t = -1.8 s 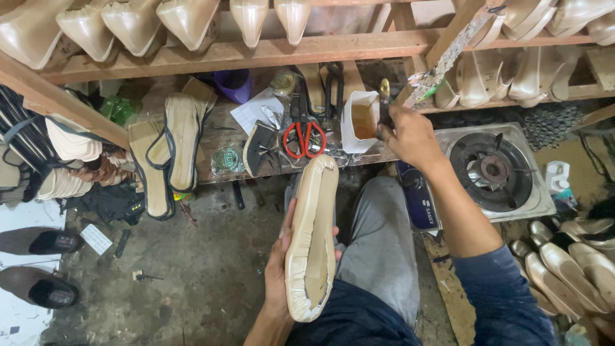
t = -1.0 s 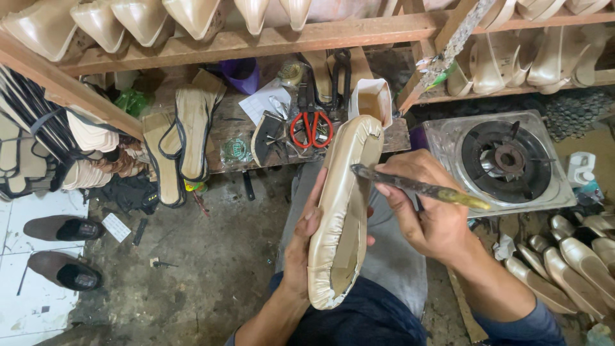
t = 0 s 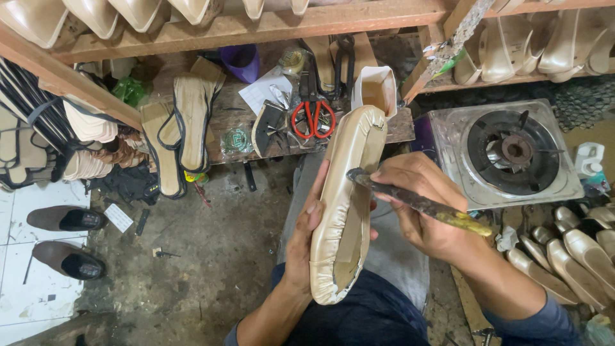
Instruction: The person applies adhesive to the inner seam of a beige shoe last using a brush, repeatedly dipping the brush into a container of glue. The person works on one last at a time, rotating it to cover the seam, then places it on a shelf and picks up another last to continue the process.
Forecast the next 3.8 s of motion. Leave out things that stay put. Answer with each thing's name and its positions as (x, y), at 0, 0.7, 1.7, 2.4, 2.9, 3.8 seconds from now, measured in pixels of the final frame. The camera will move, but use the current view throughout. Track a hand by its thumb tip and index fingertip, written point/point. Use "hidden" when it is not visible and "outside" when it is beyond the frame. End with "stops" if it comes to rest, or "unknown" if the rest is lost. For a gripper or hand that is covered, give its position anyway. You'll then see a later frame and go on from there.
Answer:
beige shoe on a last: (347, 205) (343, 199) (342, 196) (344, 198) (344, 199) (336, 199)
glue brush with yellow-tipped handle: (419, 203) (398, 252) (382, 278) (387, 261) (397, 192) (412, 76)
left hand: (314, 207)/(327, 160) (312, 198)/(322, 160) (313, 193)/(324, 156) (316, 194)/(323, 158) (316, 194)/(325, 157) (302, 194)/(318, 164)
right hand: (379, 188)/(381, 174) (370, 239)/(365, 206) (367, 250)/(355, 223) (372, 244)/(362, 210) (366, 210)/(358, 196) (396, 90)/(399, 80)

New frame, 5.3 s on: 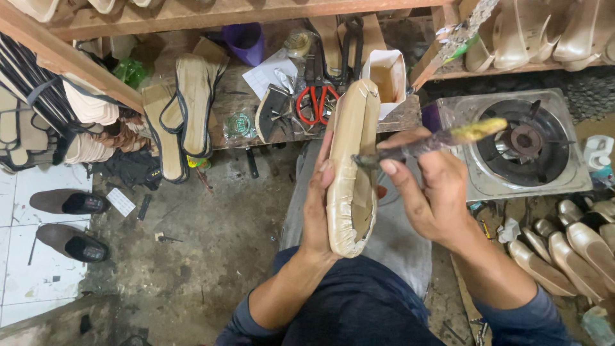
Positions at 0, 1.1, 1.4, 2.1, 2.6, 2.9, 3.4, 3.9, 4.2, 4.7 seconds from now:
glue brush with yellow-tipped handle: (428, 145) (416, 225) (417, 244) (411, 249) (409, 250) (405, 259) (397, 271) (406, 158) (417, 135) (512, 103)
left hand: (326, 165)/(335, 125) (330, 163)/(346, 126) (331, 160)/(350, 128) (333, 158)/(353, 131) (335, 153)/(353, 127) (334, 151)/(354, 125) (332, 153)/(348, 125) (338, 157)/(347, 127) (339, 164)/(351, 123) (324, 162)/(354, 135)
right hand: (384, 164)/(384, 152) (384, 223)/(374, 187) (382, 221)/(370, 193) (384, 232)/(369, 207) (386, 235)/(368, 210) (388, 248)/(366, 219) (381, 246)/(365, 225) (382, 189)/(376, 175) (392, 164)/(389, 153) (489, 101)/(481, 100)

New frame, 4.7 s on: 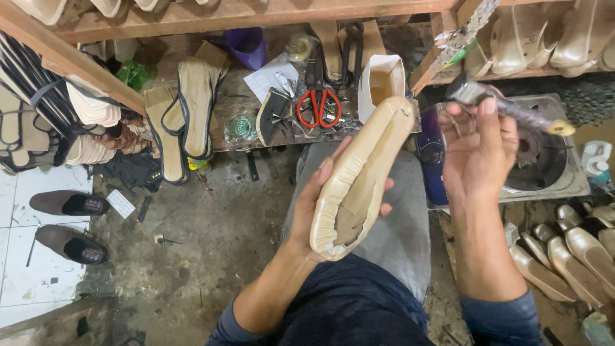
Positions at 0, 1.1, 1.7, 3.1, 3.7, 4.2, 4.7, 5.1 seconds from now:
beige shoe on a last: (360, 180) (343, 187) (351, 170) (367, 182) (367, 182) (350, 187) (342, 184) (361, 165)
glue brush with yellow-tipped handle: (510, 108) (391, 81) (467, 122) (455, 244) (457, 273) (427, 66) (410, 70) (456, 194)
left hand: (324, 164)/(354, 138) (356, 226)/(315, 172) (369, 208)/(328, 169) (384, 228)/(345, 181) (381, 224)/(344, 181) (361, 224)/(327, 173) (354, 216)/(316, 174) (378, 208)/(338, 170)
right hand: (488, 105)/(480, 104) (385, 96)/(397, 92) (412, 145)/(415, 132) (396, 213)/(401, 200) (397, 235)/(393, 207) (403, 83)/(405, 73) (401, 91)/(414, 85) (401, 188)/(405, 171)

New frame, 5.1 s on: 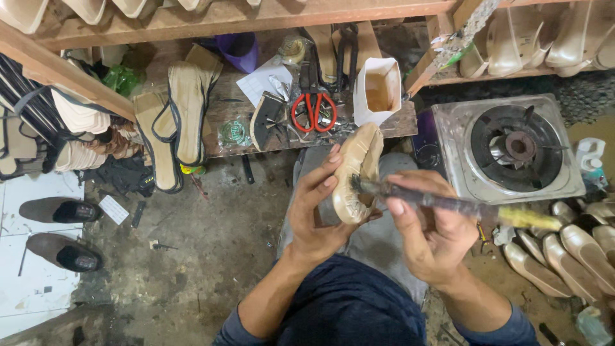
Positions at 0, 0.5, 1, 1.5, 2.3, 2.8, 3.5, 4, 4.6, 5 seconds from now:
beige shoe on a last: (357, 173) (360, 184) (363, 188) (369, 190) (368, 196) (367, 201) (368, 205) (366, 206) (369, 212) (371, 228)
glue brush with yellow-tipped handle: (454, 204) (460, 181) (465, 243) (471, 262) (480, 262) (474, 273) (459, 268) (465, 271) (458, 266) (453, 263)
left hand: (375, 216)/(334, 180) (379, 230)/(338, 192) (382, 234)/(343, 190) (382, 236)/(346, 189) (381, 242)/(345, 184) (378, 248)/(342, 184) (380, 252)/(346, 182) (377, 249)/(345, 178) (377, 248)/(346, 174) (365, 240)/(342, 167)
right hand: (398, 197)/(402, 180) (399, 198)/(401, 181) (402, 225)/(403, 203) (398, 226)/(402, 209) (403, 221)/(406, 205) (407, 235)/(399, 216) (392, 234)/(394, 208) (397, 244)/(397, 215) (392, 235)/(393, 211) (394, 243)/(390, 208)

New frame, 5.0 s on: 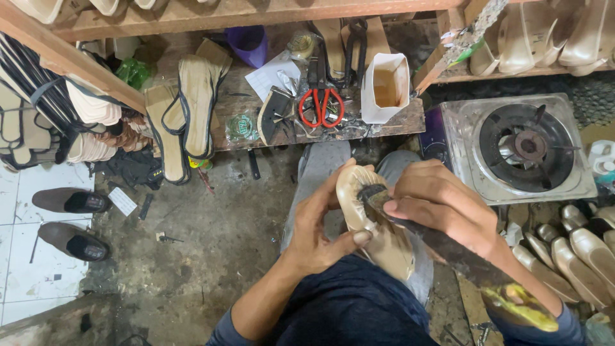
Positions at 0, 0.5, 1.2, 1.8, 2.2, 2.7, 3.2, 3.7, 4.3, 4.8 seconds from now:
beige shoe on a last: (375, 222) (363, 241) (358, 245) (358, 245) (360, 226) (361, 227) (360, 223) (360, 222) (350, 221) (342, 220)
glue brush with yellow-tipped handle: (456, 256) (454, 257) (437, 264) (423, 269) (465, 159) (450, 145) (495, 175) (453, 251) (537, 148) (416, 70)
left hand: (369, 234)/(347, 161) (355, 228)/(355, 170) (354, 225)/(356, 167) (350, 221)/(353, 171) (354, 231)/(354, 166) (358, 237)/(355, 169) (356, 231)/(350, 165) (358, 227)/(350, 163) (304, 200)/(356, 150) (292, 183)/(338, 144)
right hand: (398, 236)/(395, 200) (396, 238)/(392, 195) (394, 231)/(390, 198) (390, 238)/(383, 204) (410, 199)/(406, 182) (418, 183)/(411, 168) (421, 183)/(422, 166) (395, 206)/(400, 186) (531, 178)/(519, 162) (401, 85)/(408, 78)

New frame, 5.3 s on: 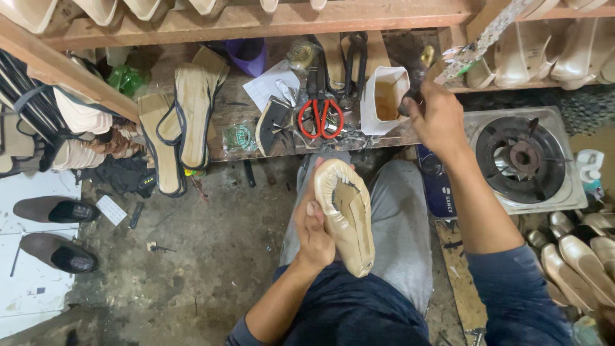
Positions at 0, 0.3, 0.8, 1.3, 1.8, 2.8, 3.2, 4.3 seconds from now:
beige shoe on a last: (345, 216) (358, 211) (363, 217) (364, 221) (365, 229) (364, 245) stops
glue brush with yellow-tipped handle: (415, 86) (491, 166) (465, 232) (473, 231) (451, 278) (428, 281) (419, 272) (406, 276)
left hand: (309, 207)/(321, 160) (331, 215)/(335, 162) (335, 222)/(339, 169) (341, 226)/(347, 176) (342, 228)/(351, 177) (334, 210)/(353, 167) (338, 205)/(352, 167) (333, 208)/(354, 169)
right hand: (406, 103)/(420, 98) (429, 173)/(434, 158) (401, 216)/(409, 202) (402, 214)/(410, 202) (392, 233)/(402, 216) (392, 243)/(390, 213) (396, 240)/(391, 210) (392, 248)/(380, 216)

